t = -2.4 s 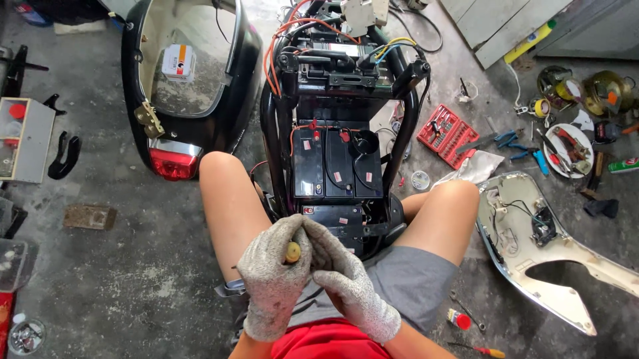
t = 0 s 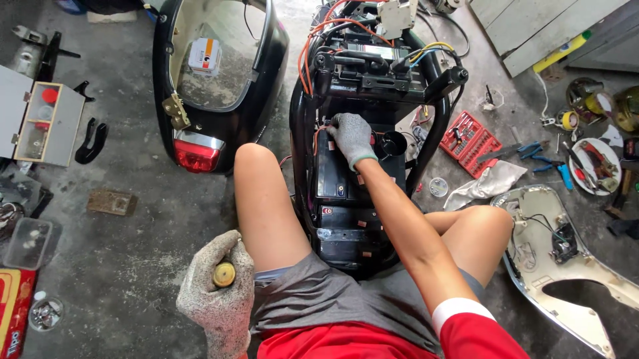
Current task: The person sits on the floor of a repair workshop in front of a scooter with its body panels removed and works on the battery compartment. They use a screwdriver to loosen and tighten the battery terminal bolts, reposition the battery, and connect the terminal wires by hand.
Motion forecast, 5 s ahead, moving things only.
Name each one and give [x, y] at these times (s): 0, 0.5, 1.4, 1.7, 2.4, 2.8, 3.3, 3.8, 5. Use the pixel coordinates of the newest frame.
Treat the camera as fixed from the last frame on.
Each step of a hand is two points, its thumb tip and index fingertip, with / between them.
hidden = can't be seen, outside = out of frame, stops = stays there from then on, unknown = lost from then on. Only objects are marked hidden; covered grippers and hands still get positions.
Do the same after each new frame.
yellow and black screwdriver: hidden hidden [272, 236] [271, 261] [304, 195] [312, 176] [311, 174] [310, 174] [306, 207]
right hand: [327, 129]/[334, 125] [340, 146]/[344, 141] [336, 187]/[340, 179] [310, 139]/[312, 152] [325, 166]/[320, 157] [328, 166]/[322, 158] [329, 166]/[323, 158] [328, 164]/[322, 158] [326, 168]/[319, 164]

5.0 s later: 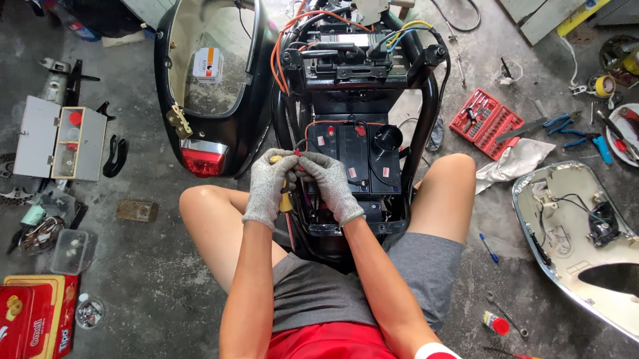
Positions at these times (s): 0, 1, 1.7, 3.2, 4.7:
yellow and black screwdriver: [285, 199] [284, 168] [283, 170] [294, 140] [312, 126]
black battery cable with red terminal cap: [323, 168] [322, 167] [317, 161] [330, 161] [335, 154]
left hand: [295, 156]/[292, 155] [299, 159]/[293, 152] [295, 161]/[289, 155] [308, 136]/[306, 131] [323, 124]/[322, 117]
right hand: [303, 159]/[298, 156] [303, 159]/[299, 154] [305, 150]/[308, 140] [357, 193]/[361, 180] [331, 154]/[336, 132]

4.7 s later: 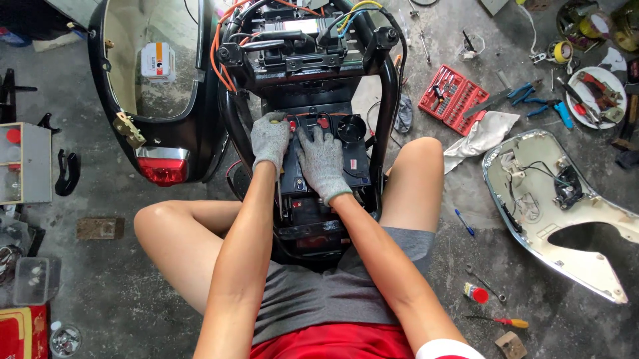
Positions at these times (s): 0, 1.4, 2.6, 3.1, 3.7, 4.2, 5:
yellow and black screwdriver: [275, 125] [279, 126] [278, 128] [281, 128] [277, 161] [258, 119] [266, 107]
left hand: [286, 122]/[284, 114] [293, 125]/[285, 111] [289, 124]/[285, 115] [294, 127]/[290, 118] [283, 115]/[282, 111] [251, 87]/[250, 85] [259, 74]/[257, 71]
right hand: [298, 152]/[301, 129] [302, 135]/[305, 126] [309, 137]/[299, 116] [296, 126]/[299, 123] [296, 130]/[300, 117] stops

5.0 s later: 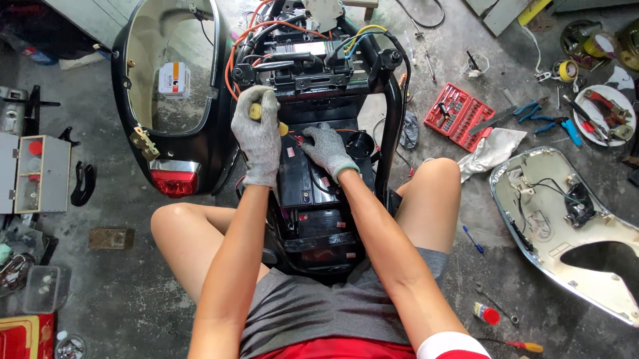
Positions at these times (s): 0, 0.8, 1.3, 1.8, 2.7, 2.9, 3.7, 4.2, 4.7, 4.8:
yellow and black screwdriver: [274, 123] [293, 126] [292, 122] hidden hidden hidden hidden [290, 128] hidden hidden
left hand: [268, 92]/[266, 89] [310, 102]/[289, 99] [309, 117]/[292, 103] [301, 130]/[290, 113] [293, 108]/[298, 105] [300, 114]/[292, 106] [301, 106]/[291, 103] [294, 115]/[293, 106] [296, 114]/[296, 109] [295, 113]/[300, 106]

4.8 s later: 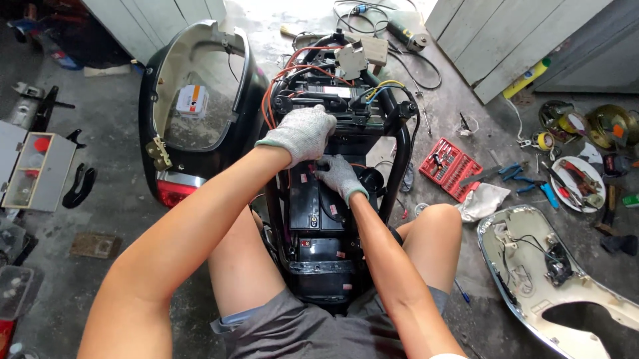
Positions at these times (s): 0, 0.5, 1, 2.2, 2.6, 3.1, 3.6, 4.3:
yellow and black screwdriver: hidden hidden hidden [325, 129] [317, 140] stops
left hand: [323, 143]/[327, 138] [315, 149]/[314, 135] [335, 153]/[329, 134] [344, 135]/[330, 129] [333, 128]/[330, 139] [334, 131]/[332, 141] [335, 131]/[332, 140] [339, 141]/[336, 148]

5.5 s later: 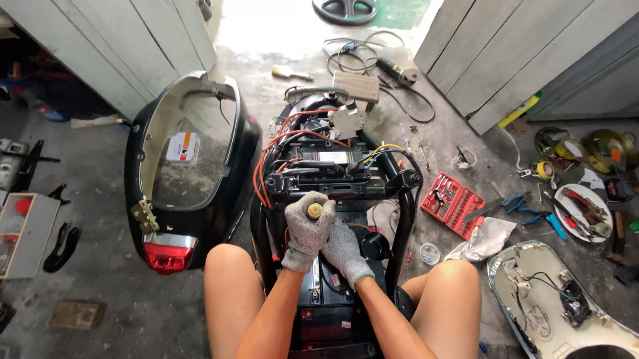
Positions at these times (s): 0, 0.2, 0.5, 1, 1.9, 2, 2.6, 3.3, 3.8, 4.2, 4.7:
yellow and black screwdriver: [315, 211] [311, 210] [331, 212] [248, 258] [227, 285] [227, 285] [228, 284] [229, 284] [223, 300] outside [249, 338]
left hand: [331, 200]/[328, 204] [330, 203]/[328, 206] [349, 211]/[345, 211] [207, 249]/[220, 248] [173, 269]/[185, 280] [174, 270]/[185, 277] [176, 269]/[188, 275] [180, 267]/[190, 274] [163, 286]/[173, 300] outside [174, 349]/[194, 339]
right hand: [316, 235]/[325, 222] [316, 236]/[324, 222] [317, 236]/[323, 225] [311, 237]/[316, 222] [307, 232]/[314, 220] [305, 233]/[313, 220] [301, 234]/[310, 227] [301, 233]/[307, 229] [303, 232]/[313, 229] [320, 267]/[317, 252] [344, 357]/[349, 338]

